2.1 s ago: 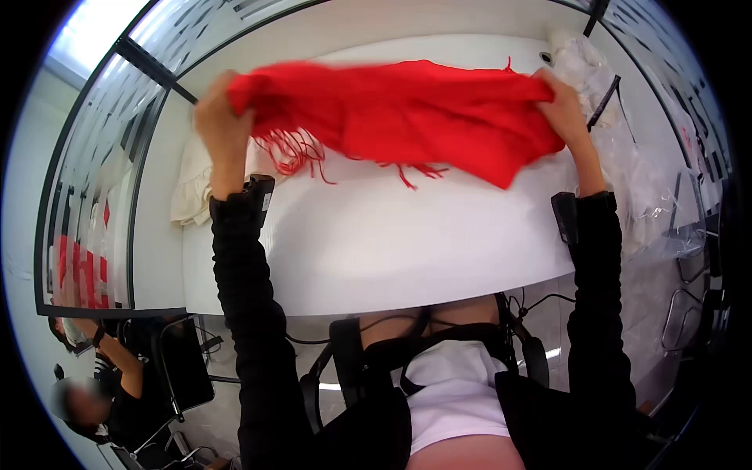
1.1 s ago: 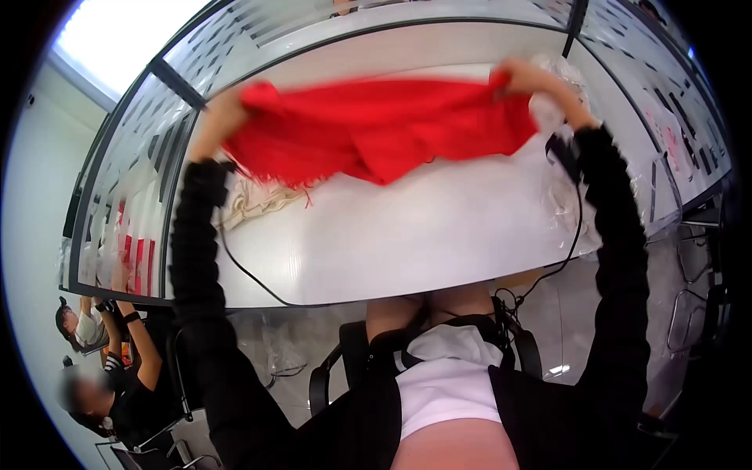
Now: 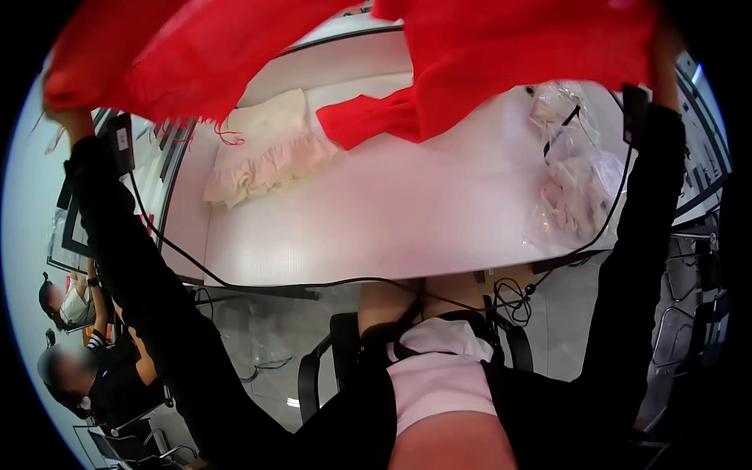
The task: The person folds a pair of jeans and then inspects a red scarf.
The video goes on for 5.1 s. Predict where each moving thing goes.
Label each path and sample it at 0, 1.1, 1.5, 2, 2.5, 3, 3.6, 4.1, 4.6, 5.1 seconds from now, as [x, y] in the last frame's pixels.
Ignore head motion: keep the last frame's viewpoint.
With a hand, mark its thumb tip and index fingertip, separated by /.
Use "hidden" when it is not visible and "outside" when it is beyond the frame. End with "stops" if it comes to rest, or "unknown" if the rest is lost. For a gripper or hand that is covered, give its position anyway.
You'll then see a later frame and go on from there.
red fringed scarf: [447, 53] [433, 147] [412, 142] [411, 182] [435, 78] [406, 147] [400, 194] [458, 47] [397, 30] [375, 88]
left hand: [64, 78]/[60, 68] [413, 254]/[437, 241] [323, 195]/[333, 191] [254, 264]/[262, 251] [74, 156]/[67, 134] [174, 123]/[179, 112] [298, 326]/[290, 318] unknown

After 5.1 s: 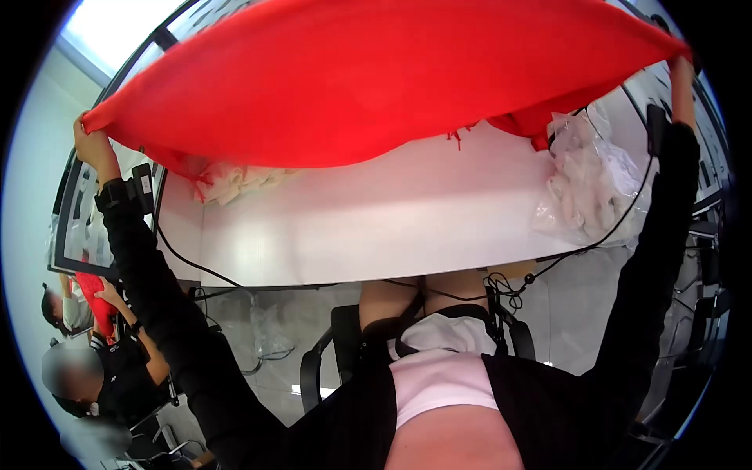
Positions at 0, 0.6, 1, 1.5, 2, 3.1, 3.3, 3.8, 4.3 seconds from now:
red fringed scarf: [376, 76] [401, 162] [410, 163] [416, 165] [423, 156] [421, 165] stops
left hand: [96, 117]/[92, 105] [380, 106]/[388, 101] [359, 105]/[369, 100] [341, 90]/[350, 83] [464, 188]/[473, 183] [400, 113]/[397, 111] [389, 109]/[394, 113] [403, 125]/[400, 106] [405, 121]/[411, 118]

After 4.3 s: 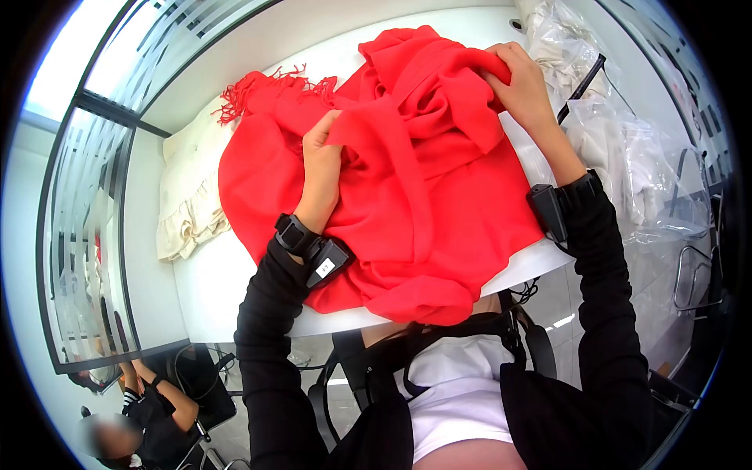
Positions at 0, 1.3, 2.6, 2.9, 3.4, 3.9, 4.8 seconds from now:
red fringed scarf: [382, 182] [385, 180] [397, 187] [397, 191] [397, 205] [398, 201] [421, 200]
left hand: [347, 125]/[356, 119] [332, 133]/[318, 140] [403, 150]/[396, 158] [400, 140]/[400, 148] [421, 149]/[425, 142] [378, 126]/[391, 122] [453, 136]/[438, 120]
right hand: [492, 74]/[487, 59] [495, 92]/[497, 82] [447, 130]/[441, 122] [452, 121]/[440, 117] [429, 142]/[425, 121] [457, 117]/[444, 110] [461, 84]/[497, 120]

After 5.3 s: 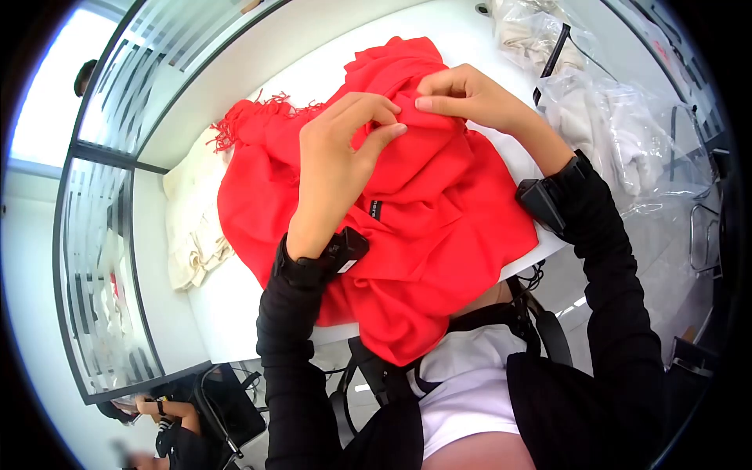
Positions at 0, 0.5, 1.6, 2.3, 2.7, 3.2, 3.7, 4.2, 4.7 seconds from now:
red fringed scarf: [388, 200] [391, 209] [385, 211] [378, 206] [371, 194] [343, 190] [295, 251] [234, 289] [272, 185]
left hand: [396, 126]/[386, 122] [397, 121]/[393, 116] [365, 122]/[355, 128] [321, 95]/[320, 57] [389, 239]/[418, 204] [93, 262]/[86, 262] [77, 280]/[52, 305] [91, 321]/[80, 319] [90, 327]/[84, 331]
right hand: [418, 98]/[435, 116] [418, 81]/[413, 96] [435, 142]/[464, 132] [450, 47]/[442, 53] [474, 30]/[473, 5] [442, 138]/[416, 119] [407, 228]/[354, 213] [427, 134]/[392, 127] outside

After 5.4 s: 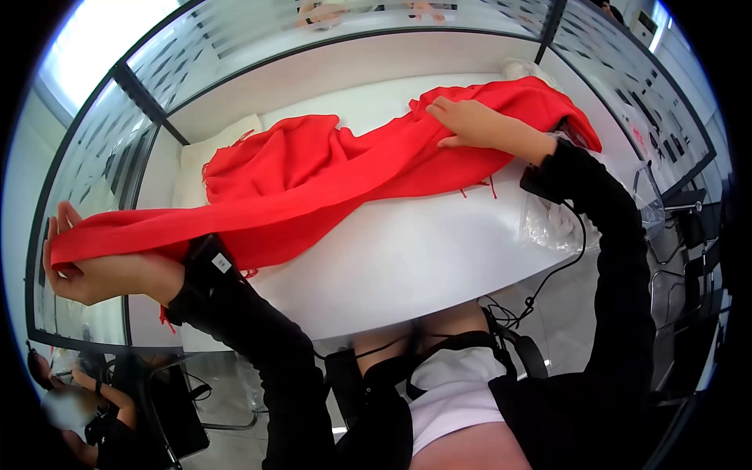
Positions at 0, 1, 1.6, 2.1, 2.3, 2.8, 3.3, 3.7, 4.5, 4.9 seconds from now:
red fringed scarf: [341, 176] [301, 191] [358, 160] [396, 144] [375, 132] [391, 133] [350, 168] [350, 161] [400, 180] [372, 152]
left hand: [61, 230]/[54, 237] [123, 161]/[122, 149] [264, 237]/[308, 233] [312, 239]/[395, 146] [295, 222]/[333, 73] [268, 241]/[292, 82] [239, 247]/[156, 65] [216, 168]/[163, 69] [371, 170]/[407, 158] [215, 138]/[237, 113]
right hand: [442, 138]/[436, 113] [440, 104]/[444, 104] [414, 37]/[402, 40] [549, 95]/[543, 87] [553, 104]/[550, 102] [485, 68]/[496, 78] [464, 206]/[457, 195] [449, 229]/[425, 225] [457, 150]/[460, 133] [493, 120]/[498, 114]

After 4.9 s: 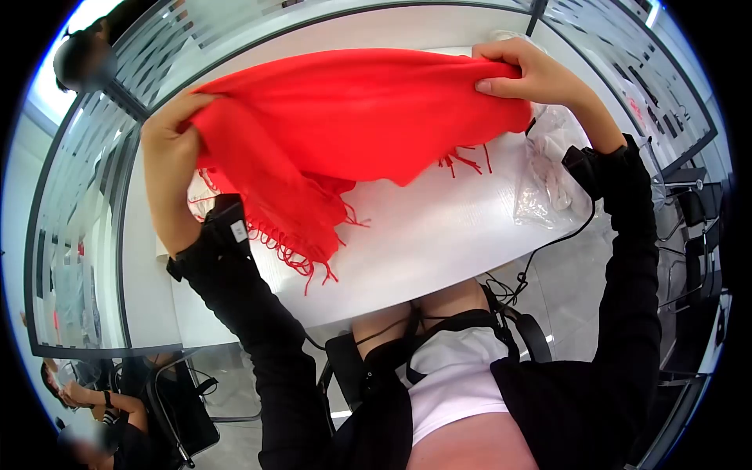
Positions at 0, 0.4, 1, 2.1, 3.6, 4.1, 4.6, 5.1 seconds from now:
red fringed scarf: [353, 129] [322, 115] [329, 160] [287, 156] [315, 139] [353, 130] [350, 127] [355, 167]
left hand: [192, 130]/[211, 103] [119, 145]/[116, 127] [126, 149]/[120, 139] [125, 131]/[120, 114] [96, 178]/[94, 171] [92, 219]/[90, 212] [151, 184]/[155, 173] [319, 130]/[348, 116]
right hand: [480, 90]/[487, 83] [488, 38]/[482, 17] [465, 195]/[458, 178] [352, 180]/[326, 145] [543, 114]/[559, 110] [566, 12]/[580, 19] [504, 24]/[522, 20] [400, 132]/[343, 97]

